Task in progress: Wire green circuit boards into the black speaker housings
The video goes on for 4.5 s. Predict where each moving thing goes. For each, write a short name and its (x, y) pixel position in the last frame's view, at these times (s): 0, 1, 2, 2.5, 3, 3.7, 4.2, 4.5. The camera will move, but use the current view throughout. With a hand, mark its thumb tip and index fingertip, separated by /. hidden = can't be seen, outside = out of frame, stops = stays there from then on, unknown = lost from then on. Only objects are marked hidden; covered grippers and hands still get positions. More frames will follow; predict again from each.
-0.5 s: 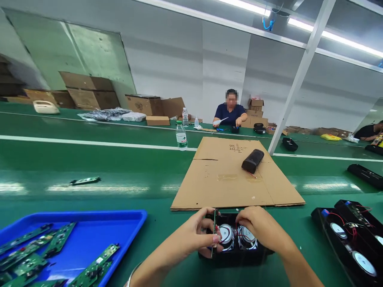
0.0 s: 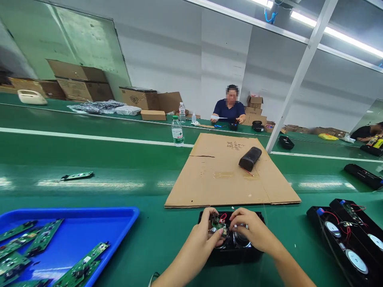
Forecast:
left hand: (226, 227)/(219, 217) (218, 227)/(226, 216) (219, 224)/(218, 215) (217, 223)/(217, 214) (217, 222)/(216, 212) (216, 223)/(217, 211) (218, 226)/(221, 213) (219, 229)/(223, 217)
right hand: (235, 226)/(229, 234) (226, 230)/(222, 223) (236, 214)/(230, 206) (234, 220)/(233, 225) (229, 227)/(230, 233) (227, 231)/(225, 236) (226, 230)/(225, 237) (229, 230)/(226, 242)

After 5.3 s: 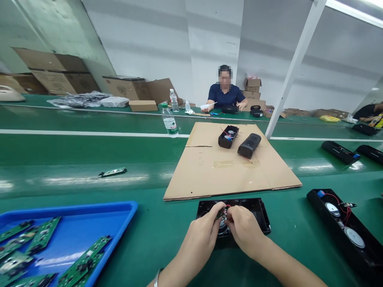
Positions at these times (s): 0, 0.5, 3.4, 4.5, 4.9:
black speaker housing: (249, 145) (249, 145) (247, 144) (226, 224) (224, 222)
right hand: (228, 216)/(226, 221) (223, 219)/(222, 209) (241, 153)/(238, 149) (258, 215)/(254, 201) unknown

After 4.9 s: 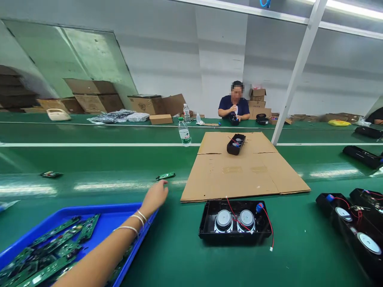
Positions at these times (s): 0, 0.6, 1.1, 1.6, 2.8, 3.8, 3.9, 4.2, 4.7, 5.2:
black speaker housing: (235, 222) (235, 222) (233, 222) (252, 242) (248, 226) stops
green circuit board: (166, 176) (169, 178) (199, 184) (204, 214) (199, 204) (207, 207) (207, 206) (209, 210) (211, 213) (212, 213)
left hand: (172, 185)/(173, 184) (174, 177)/(172, 174) (201, 184)/(202, 182) (203, 215)/(207, 216) (198, 211)/(203, 195) (204, 205)/(209, 200) (204, 205)/(209, 201) (206, 209)/(212, 200) (210, 213)/(215, 202) (208, 213)/(215, 203)

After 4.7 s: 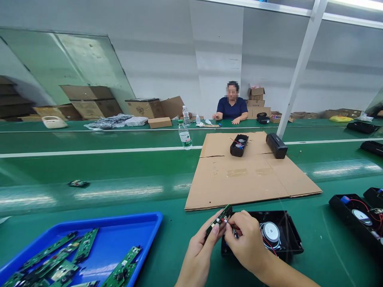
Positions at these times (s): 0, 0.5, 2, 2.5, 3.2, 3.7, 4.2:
green circuit board: (219, 221) (220, 221) (244, 227) (242, 228) (248, 230) (248, 231) (238, 221)
left hand: (220, 225)/(224, 210) (219, 224)/(224, 212) (251, 234)/(251, 223) (253, 233)/(253, 221) (248, 232)/(258, 226) (244, 231)/(253, 228) (241, 222)/(242, 217)
right hand: (230, 224)/(230, 236) (229, 222)/(228, 236) (257, 230)/(252, 230) (253, 235)/(253, 245) (253, 236)/(248, 231) (252, 236)/(251, 238) (260, 224)/(257, 227)

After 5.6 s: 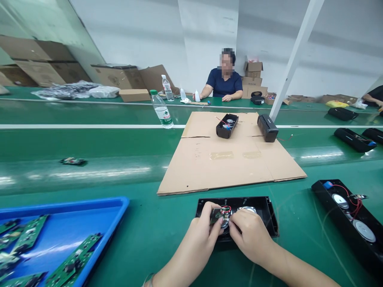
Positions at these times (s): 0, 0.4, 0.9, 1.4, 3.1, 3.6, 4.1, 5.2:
black speaker housing: (237, 221) (237, 221) (237, 221) (236, 221) (331, 202) stops
black speaker housing: (267, 128) (267, 128) (267, 128) (267, 128) (267, 127) (256, 128) (225, 163) (223, 218)
left hand: (224, 216)/(223, 213) (222, 218)/(230, 216) (223, 218)/(233, 216) (217, 214)/(220, 202) unknown
right hand: (232, 218)/(232, 232) (230, 219)/(231, 228) (230, 220)/(228, 223) (242, 252)/(231, 198) (266, 132)/(269, 130) (253, 136)/(256, 133) (233, 181)/(214, 182) (180, 232)/(182, 218)

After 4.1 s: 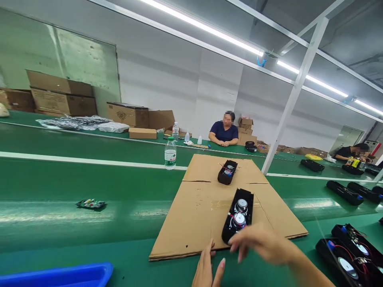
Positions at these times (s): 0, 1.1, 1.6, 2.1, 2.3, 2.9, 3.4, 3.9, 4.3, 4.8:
black speaker housing: (239, 216) outside outside stops
green circuit board: (91, 205) (91, 205) (96, 205) (147, 206) (185, 230) (213, 273) (206, 278) (210, 285) (213, 281) outside
left hand: (218, 258)/(213, 242) (168, 205)/(168, 205) (126, 208)/(122, 202) (156, 203)/(154, 200) (185, 240)/(190, 221) (201, 269)/(207, 253) (201, 280)/(210, 259) (202, 286)/(211, 281) outside/(215, 284) outside
right hand: (245, 238)/(227, 239) outside unknown

